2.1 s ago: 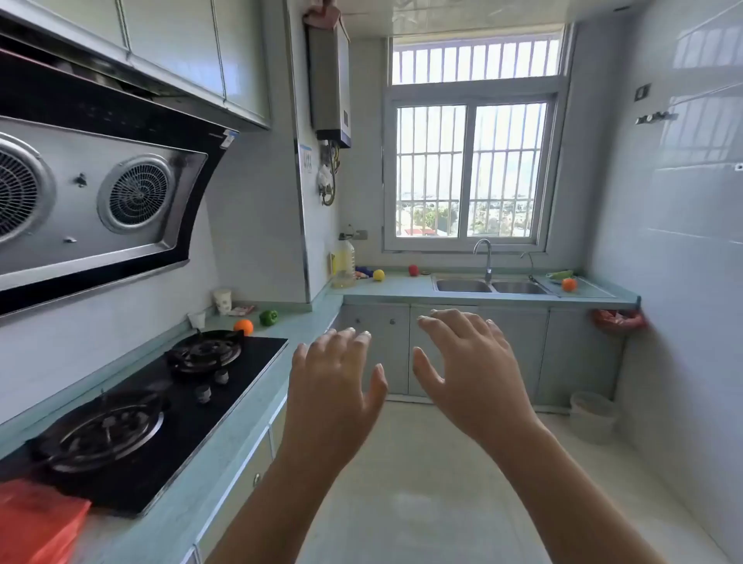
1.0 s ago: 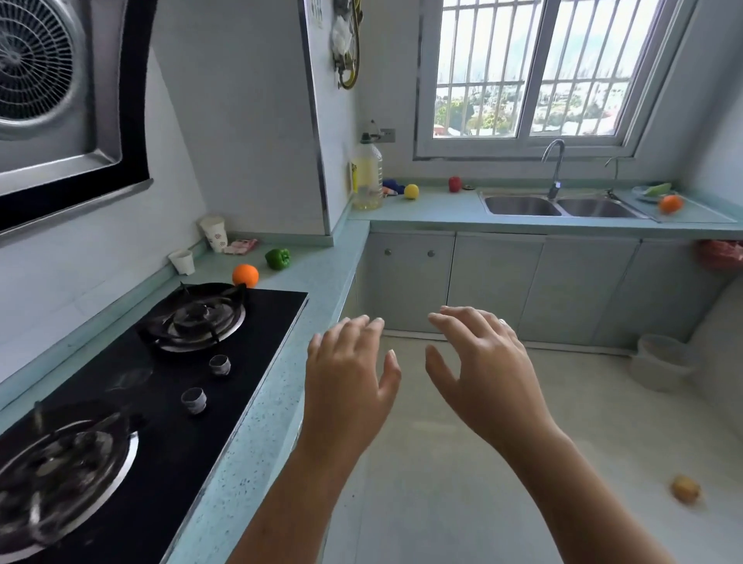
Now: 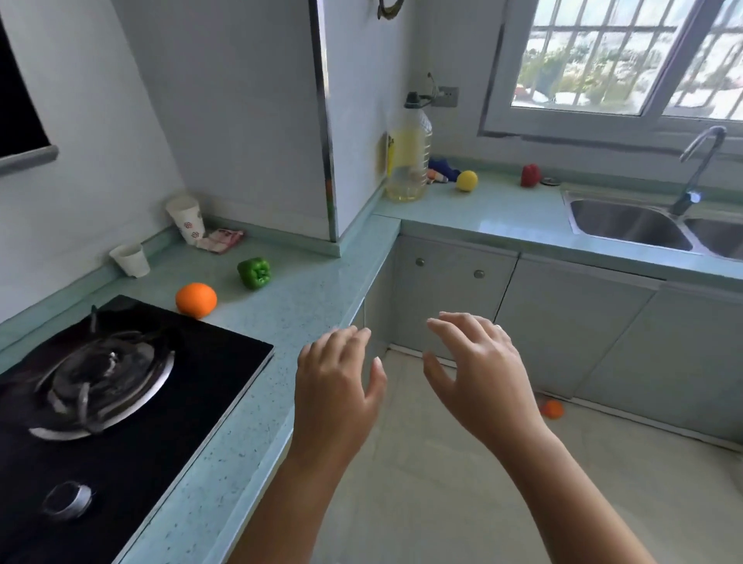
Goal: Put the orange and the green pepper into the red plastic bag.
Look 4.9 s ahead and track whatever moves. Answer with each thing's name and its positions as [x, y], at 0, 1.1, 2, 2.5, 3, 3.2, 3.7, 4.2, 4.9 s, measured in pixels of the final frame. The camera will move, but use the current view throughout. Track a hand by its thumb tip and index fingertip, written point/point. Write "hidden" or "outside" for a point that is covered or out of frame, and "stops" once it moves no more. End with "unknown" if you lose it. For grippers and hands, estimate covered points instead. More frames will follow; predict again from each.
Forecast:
orange: [196, 300] [196, 300] [194, 297] [196, 274] [173, 266] [149, 298] outside hidden hidden
green bell pepper: [254, 273] [254, 273] [249, 270] [240, 259] [200, 244] [176, 256] [69, 483] outside hidden
left hand: [374, 357]/[364, 336] [222, 289]/[205, 276] [218, 303]/[190, 289] [215, 274]/[179, 264] [197, 263]/[147, 258] [177, 289]/[117, 295] outside unknown
right hand: [430, 355]/[432, 329] [262, 256]/[259, 248] [241, 276]/[238, 260] [235, 264]/[229, 248] [198, 249]/[178, 231] [179, 258]/[148, 246] [93, 504]/outside unknown

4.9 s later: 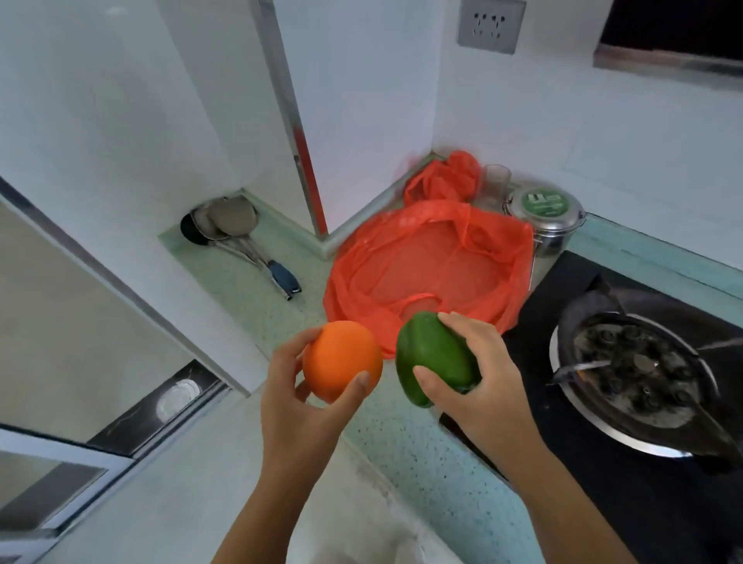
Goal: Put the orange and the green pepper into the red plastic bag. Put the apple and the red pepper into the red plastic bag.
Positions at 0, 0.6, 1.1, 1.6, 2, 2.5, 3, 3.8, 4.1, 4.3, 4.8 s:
orange: [342, 362] [363, 233] [413, 229] [435, 225] [435, 228] [432, 230] [429, 241] [429, 241] [429, 241] hidden hidden
green bell pepper: [435, 357] [433, 267] [463, 254] [476, 255] [471, 256] [471, 253] [469, 258] [469, 258] [469, 258] [469, 258] hidden
left hand: [368, 380]/[325, 331] [374, 241]/[365, 212] [421, 237]/[415, 210] [443, 224]/[436, 210] [442, 232]/[435, 206] [436, 236]/[429, 206] [415, 244]/[424, 229] [402, 485]/[452, 461] outside outside unknown
right hand: [416, 374]/[432, 314] [413, 261]/[441, 234] [443, 241]/[477, 227] [455, 240]/[490, 230] [444, 241]/[482, 228] [447, 243]/[475, 231] [436, 248]/[454, 245] [412, 544]/[466, 550] outside unknown

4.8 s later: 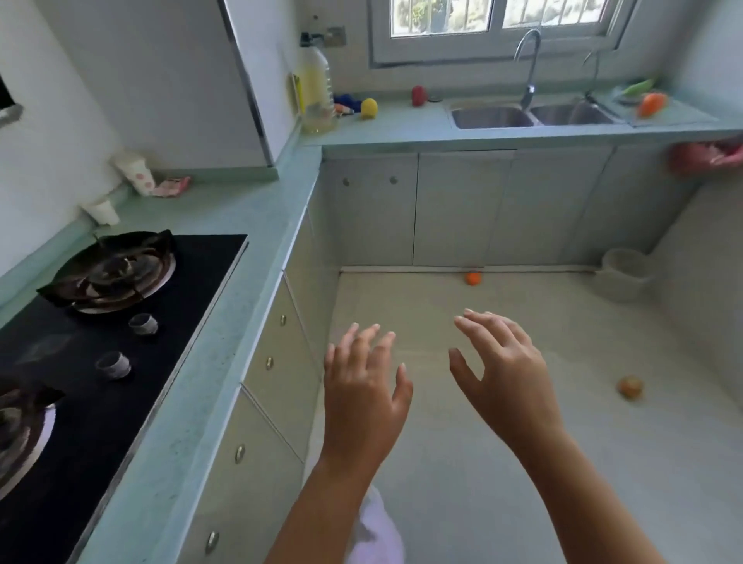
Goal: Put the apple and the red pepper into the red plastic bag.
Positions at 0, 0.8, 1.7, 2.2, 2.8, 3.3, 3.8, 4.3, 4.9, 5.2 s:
left hand: [398, 363]/[390, 338] [372, 184]/[370, 178] [404, 112]/[402, 110] [366, 90]/[364, 89] [362, 90]/[359, 90] [379, 85]/[376, 85] [376, 108]/[370, 101] stops
right hand: [457, 345]/[460, 322] [401, 174]/[406, 171] [426, 102]/[429, 103] [381, 76]/[385, 77] [373, 83]/[375, 82] [397, 84]/[399, 83] [406, 93]/[409, 87] [410, 93]/[415, 84] [411, 98]/[415, 88] [405, 97]/[409, 86]

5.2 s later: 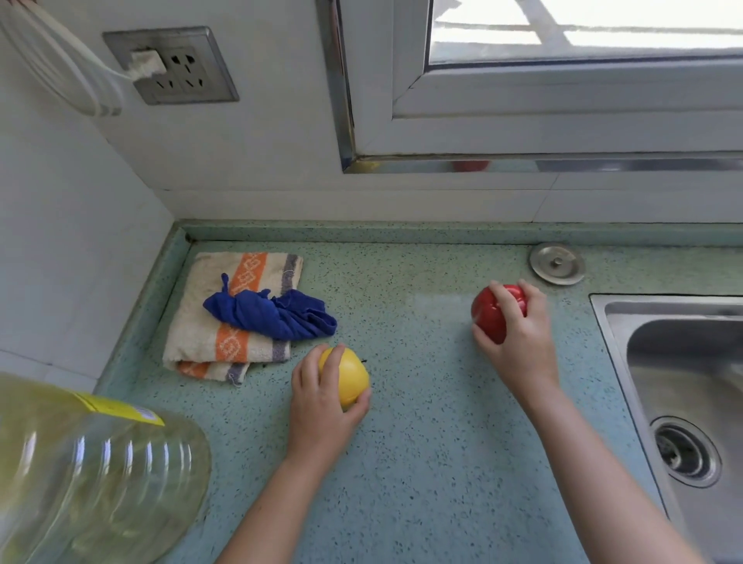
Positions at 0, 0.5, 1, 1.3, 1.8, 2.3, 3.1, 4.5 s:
yellow apple: [342, 377] [336, 473] outside outside hidden hidden hidden hidden
red bell pepper: [498, 312] [460, 415] outside outside hidden hidden hidden hidden
left hand: [368, 392]/[342, 345] [372, 477]/[328, 423] outside outside unknown
right hand: [473, 326]/[491, 283] [427, 442]/[456, 378] outside outside unknown

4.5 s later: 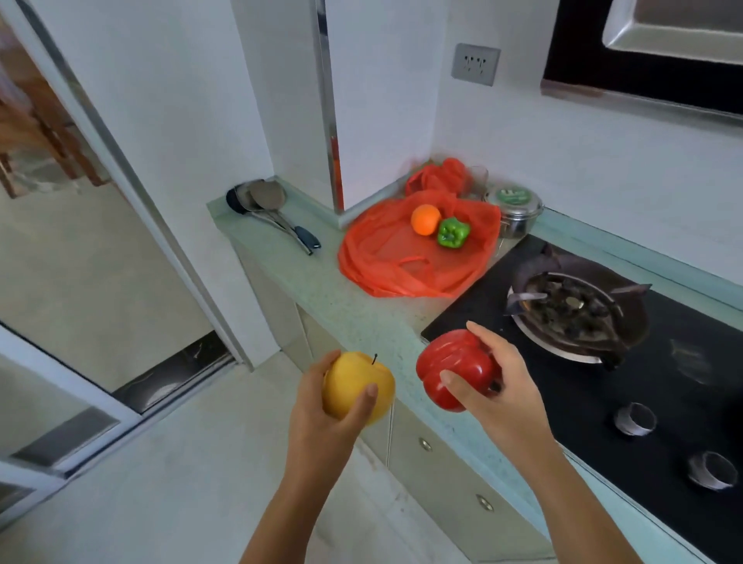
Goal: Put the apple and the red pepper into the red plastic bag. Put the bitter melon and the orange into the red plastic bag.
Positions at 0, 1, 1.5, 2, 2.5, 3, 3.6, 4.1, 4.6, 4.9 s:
yellow apple: [358, 388] [326, 232] [385, 225] [403, 229] [416, 231] [418, 232] [422, 239] stops
red bell pepper: [457, 370] [379, 221] [427, 241] [447, 243] [457, 241] stops
left hand: [374, 387]/[341, 349] [326, 214]/[319, 199] [390, 212]/[389, 195] [410, 211]/[408, 207] [425, 221]/[423, 206] [427, 221]/[424, 208] [425, 220]/[426, 206] [421, 217]/[428, 210] [393, 217]/[407, 221] [366, 242]/[384, 243]
right hand: [439, 379]/[468, 329] [362, 213]/[387, 188] [415, 225]/[443, 216] [438, 228]/[463, 221] [450, 225]/[476, 220] [453, 229]/[480, 222] [451, 234]/[469, 226] [440, 223]/[456, 224] [404, 236]/[424, 232] [373, 268]/[395, 262]

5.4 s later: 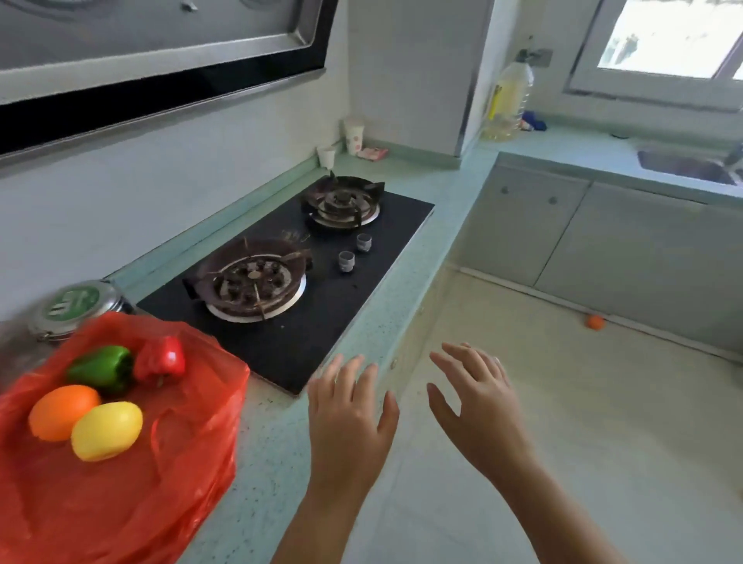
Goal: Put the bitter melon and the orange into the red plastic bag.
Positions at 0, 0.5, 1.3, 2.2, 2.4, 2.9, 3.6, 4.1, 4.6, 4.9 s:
left hand: [386, 382]/[371, 369] [656, 340]/[630, 321] outside outside outside outside outside outside outside outside
right hand: [431, 381]/[433, 356] [704, 361]/[707, 340] outside outside outside outside outside outside outside outside

